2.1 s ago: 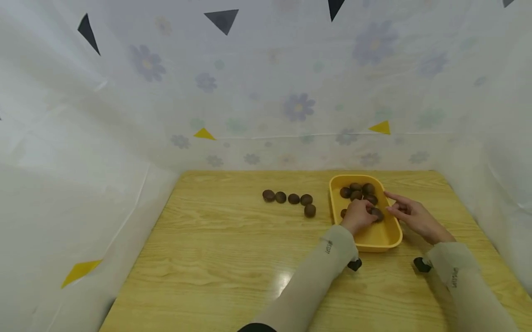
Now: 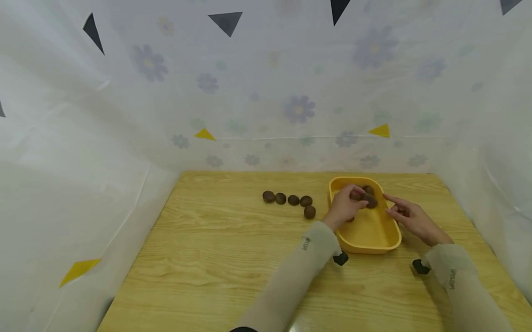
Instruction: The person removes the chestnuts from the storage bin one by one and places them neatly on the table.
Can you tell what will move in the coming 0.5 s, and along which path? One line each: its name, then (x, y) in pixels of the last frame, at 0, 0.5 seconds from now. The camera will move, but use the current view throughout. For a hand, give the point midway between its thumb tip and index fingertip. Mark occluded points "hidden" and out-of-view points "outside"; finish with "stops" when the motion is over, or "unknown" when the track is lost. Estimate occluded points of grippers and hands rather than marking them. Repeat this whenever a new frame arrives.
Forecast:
brown chestnut: (369, 199) (343, 192)
left hand: (369, 199) (347, 192)

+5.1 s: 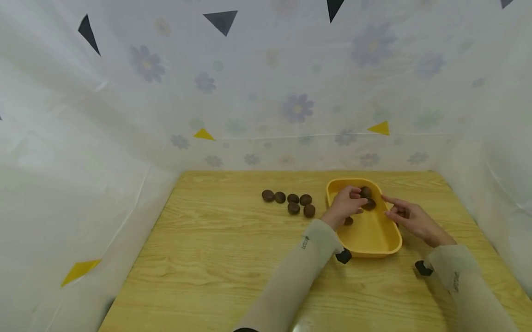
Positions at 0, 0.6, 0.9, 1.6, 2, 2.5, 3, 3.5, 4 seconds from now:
brown chestnut: (369, 204) (368, 210) (370, 213) (373, 221) (372, 221) (373, 217) (374, 211) (373, 203) (349, 196)
left hand: (368, 196) (368, 204) (372, 208) (376, 220) (376, 222) (377, 218) (379, 212) (378, 204) (355, 197)

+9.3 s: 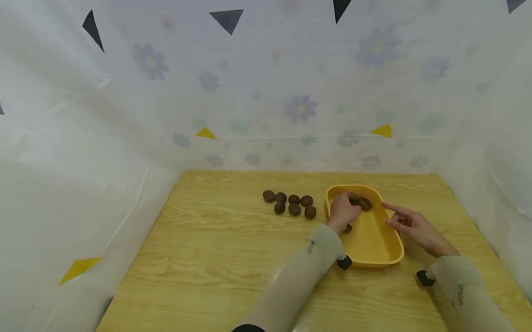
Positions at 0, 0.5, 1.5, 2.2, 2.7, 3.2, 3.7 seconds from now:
brown chestnut: (359, 210) (361, 210) (363, 215) (364, 216) (367, 211) (368, 205) (346, 196)
left hand: (359, 203) (364, 210) (366, 214) (367, 214) (371, 210) (373, 205) (349, 197)

